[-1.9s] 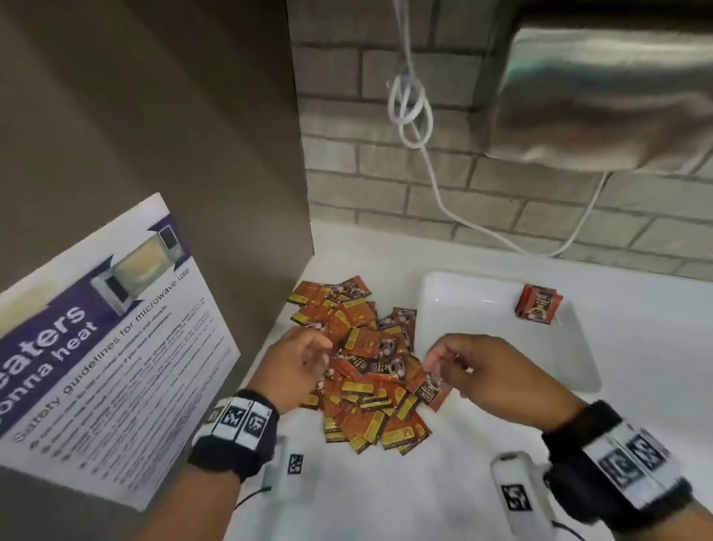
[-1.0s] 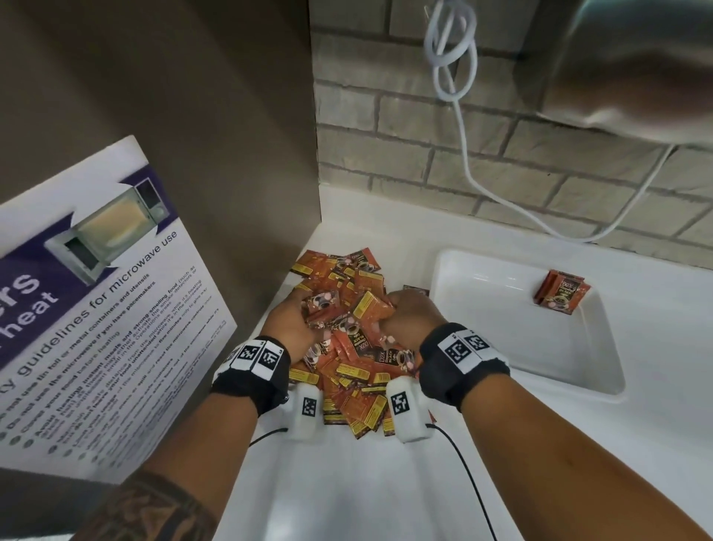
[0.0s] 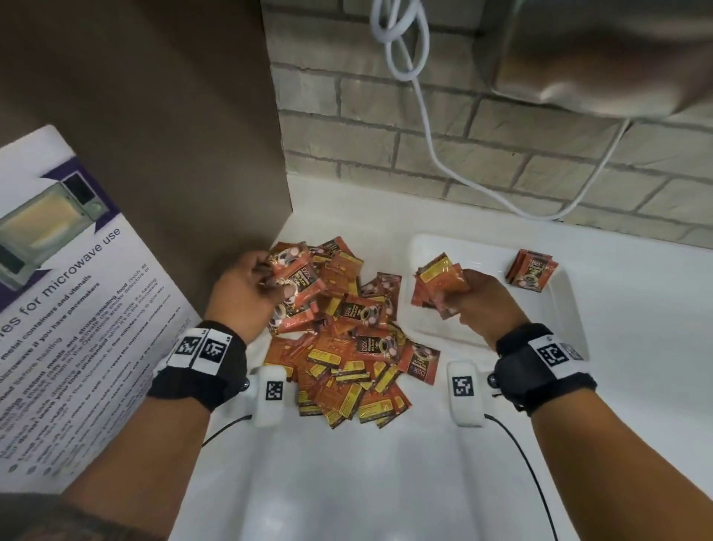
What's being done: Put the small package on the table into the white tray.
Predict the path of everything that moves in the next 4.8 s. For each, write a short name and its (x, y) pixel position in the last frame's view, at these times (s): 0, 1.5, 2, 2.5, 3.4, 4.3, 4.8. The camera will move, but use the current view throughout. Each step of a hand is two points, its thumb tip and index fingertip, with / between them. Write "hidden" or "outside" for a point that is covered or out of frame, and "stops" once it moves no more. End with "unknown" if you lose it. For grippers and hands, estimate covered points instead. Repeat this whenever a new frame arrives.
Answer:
handful of orange sachets: (439, 283) (425, 298) (425, 298) (425, 298) (425, 298) hidden hidden
handful of orange sachets: (294, 281) (325, 259) (323, 259) (325, 262) (379, 240) (442, 307) hidden
handful of orange sachets: hidden hidden hidden hidden hidden (331, 266) (347, 266)
left hand: (292, 291)/(277, 264) (309, 254)/(292, 235) (319, 276)/(292, 254) (319, 276)/(295, 254) (367, 236)/(359, 226) (421, 266)/(417, 246) (341, 286)/(327, 248)
right hand: (441, 303)/(440, 302) (401, 260)/(390, 261) (332, 274)/(349, 244) (333, 288)/(346, 287) (419, 233)/(424, 225) (474, 279)/(474, 282) (366, 277)/(369, 256)

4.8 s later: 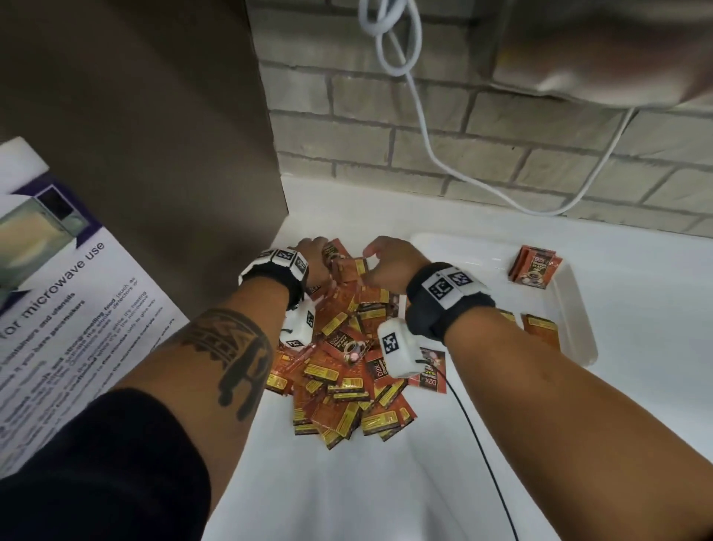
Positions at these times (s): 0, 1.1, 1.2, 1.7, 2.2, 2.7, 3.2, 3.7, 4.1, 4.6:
handful of orange sachets: (345, 269) (342, 279) (343, 280) (338, 283) (391, 227) (456, 304) (442, 317) hidden hidden hidden
handful of orange sachets: hidden hidden hidden hidden hidden hidden hidden hidden (363, 311) (368, 270)
left hand: (340, 289)/(324, 250) (327, 300)/(333, 257) (329, 298)/(333, 262) (326, 281)/(327, 260) (374, 219)/(374, 194) (436, 291)/(433, 266) (370, 275)/(364, 261) (363, 354)/(345, 278) (349, 353)/(338, 279) (332, 341)/(310, 284)
right hand: (365, 280)/(367, 258) (351, 299)/(362, 289) (359, 302)/(368, 292) (357, 314)/(363, 300) (398, 236)/(406, 233) (468, 301)/(473, 304) (433, 294)/(428, 286) (382, 318)/(378, 273) (389, 322)/(387, 294) (385, 266)/(385, 261)

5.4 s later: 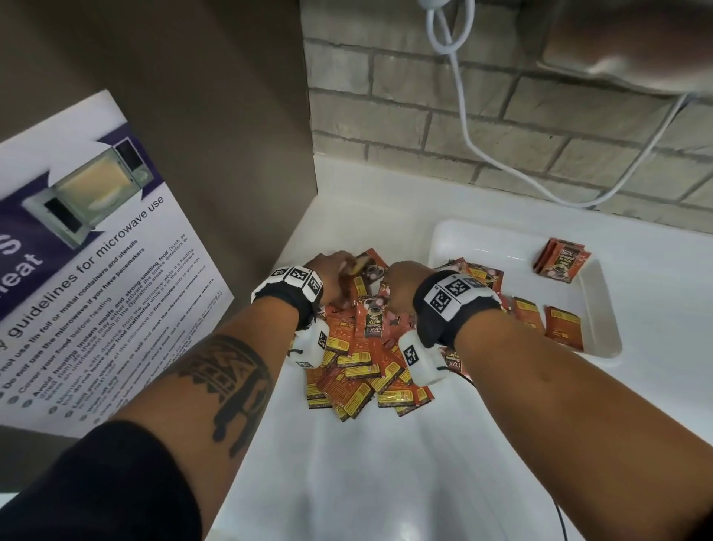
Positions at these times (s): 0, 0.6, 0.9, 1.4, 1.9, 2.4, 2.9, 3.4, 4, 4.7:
handful of orange sachets: (377, 292) (451, 250) (467, 286) (464, 295) hidden hidden hidden hidden hidden hidden
handful of orange sachets: (360, 277) (356, 276) (365, 256) (431, 226) (492, 252) (497, 267) hidden hidden hidden hidden
handful of orange sachets: hidden hidden hidden hidden hidden hidden (405, 286) (404, 295) (370, 261) (357, 331)
handful of orange sachets: hidden hidden hidden hidden hidden (453, 353) (433, 345) (426, 336) (437, 328) (412, 367)
left hand: (346, 311)/(351, 263) (347, 293)/(349, 282) (359, 273)/(353, 260) (425, 241)/(417, 230) (486, 274)/(465, 258) (393, 278)/(385, 245) (401, 338)/(395, 269) (401, 331)/(398, 281) (375, 278)/(368, 256) (354, 364)/(347, 310)
right hand: (396, 306)/(402, 302) (453, 257)/(464, 259) (486, 295)/(488, 284) (490, 282)/(494, 287) (492, 287)/(498, 277) (479, 288)/(464, 298) (426, 353)/(468, 338) (419, 342)/(439, 335) (431, 330)/(439, 328) (414, 379)/(419, 376)

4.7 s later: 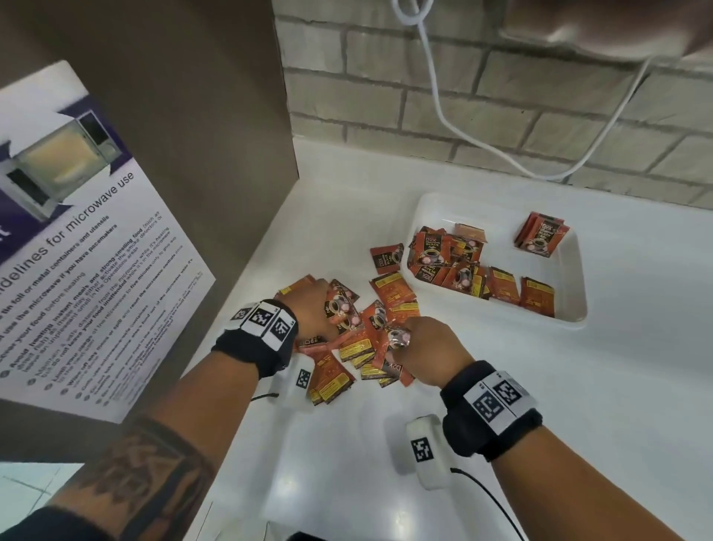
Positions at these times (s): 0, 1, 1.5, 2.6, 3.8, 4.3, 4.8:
handful of orange sachets: (340, 309) (506, 239) (511, 282) (500, 258) hidden hidden hidden
handful of orange sachets: (392, 340) (516, 277) (532, 293) (522, 287) hidden hidden hidden
handful of orange sachets: hidden hidden hidden (408, 318) (355, 324) (371, 279) (466, 210)
handful of orange sachets: hidden hidden hidden (392, 274) (307, 286) (310, 264) (345, 280)
left hand: (337, 339)/(330, 289) (504, 258)/(495, 243) (523, 298)/(515, 241) (397, 280)/(388, 256) (304, 316)/(296, 272) (318, 283)/(303, 262) (340, 299)/(338, 262)
right hand: (394, 351)/(400, 348) (524, 275)/(526, 266) (553, 280)/(550, 259) (408, 320)/(431, 307) (356, 334)/(365, 296) (373, 282)/(380, 255) (467, 202)/(483, 194)

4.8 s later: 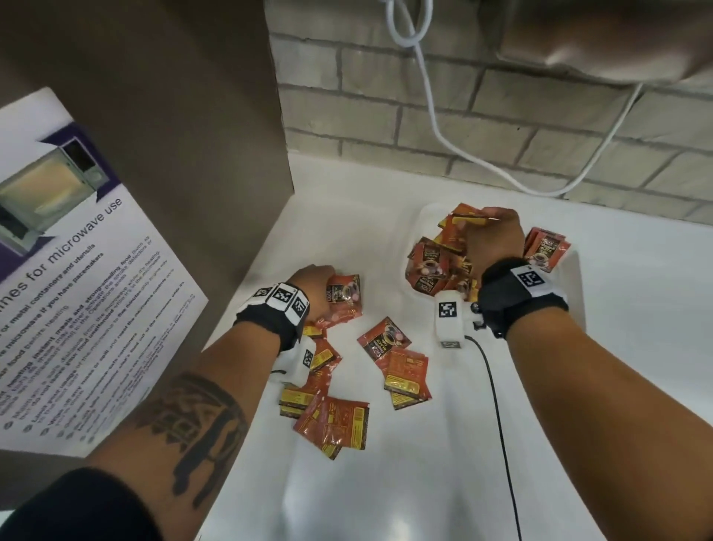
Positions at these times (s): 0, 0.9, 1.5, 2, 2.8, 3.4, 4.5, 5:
handful of orange sachets: (463, 226) (464, 259) hidden hidden hidden hidden hidden hidden
handful of orange sachets: (342, 298) (381, 208) (462, 233) (452, 231) stops
handful of orange sachets: (397, 363) (397, 363) (397, 363) (397, 363) (384, 354) (385, 379) (349, 421) (335, 426)
handful of orange sachets: hidden (336, 351) (336, 351) (336, 351) (306, 348) (297, 320) (296, 379) (296, 375)
left hand: (337, 318)/(334, 279) (379, 226)/(368, 205) (455, 237)/(439, 214) (423, 213)/(412, 209) (316, 358)/(292, 310) (309, 320)/(294, 304) (310, 384)/(300, 337) (308, 382)/(303, 337)
right hand: (465, 219)/(480, 210) (486, 268)/(485, 262) (501, 282)/(496, 278) (483, 273)/(469, 264) (375, 343)/(373, 314) (394, 394)/(382, 371) (355, 435)/(329, 375) (339, 445)/(317, 379)

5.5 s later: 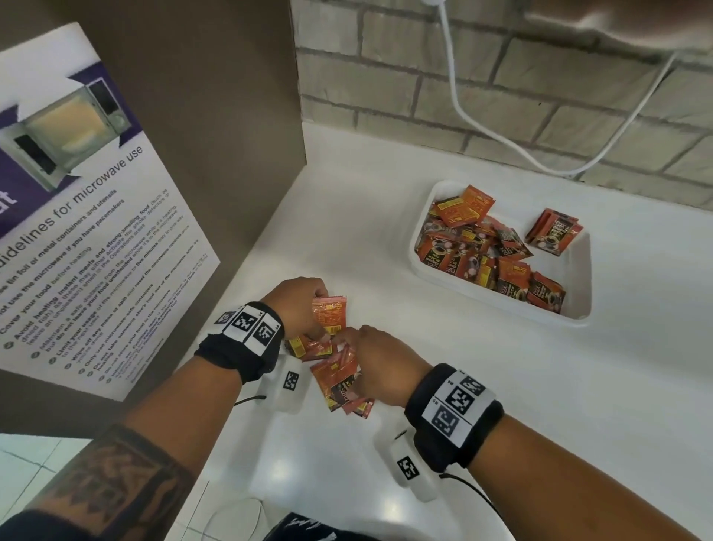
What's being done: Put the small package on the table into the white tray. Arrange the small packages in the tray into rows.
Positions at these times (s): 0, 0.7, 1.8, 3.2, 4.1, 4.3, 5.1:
white plastic tray: (504, 252) (504, 252) (497, 255) (452, 301) stops
handful of orange sachets: (340, 379) (406, 313) (485, 279) hidden hidden hidden hidden
handful of orange sachets: (323, 323) (378, 252) (447, 256) hidden hidden hidden hidden
left hand: (325, 341)/(326, 304) (385, 266)/(369, 248) (431, 253)/(421, 231) (412, 271)/(399, 270) (428, 308)/(416, 267) (427, 311)/(419, 262) (445, 303)/(452, 276)
right hand: (347, 388)/(335, 339) (403, 321)/(415, 300) (480, 275)/(522, 255) (436, 317)/(471, 306) (443, 282)/(481, 274) (426, 284)/(452, 273) (479, 292)/(466, 288)

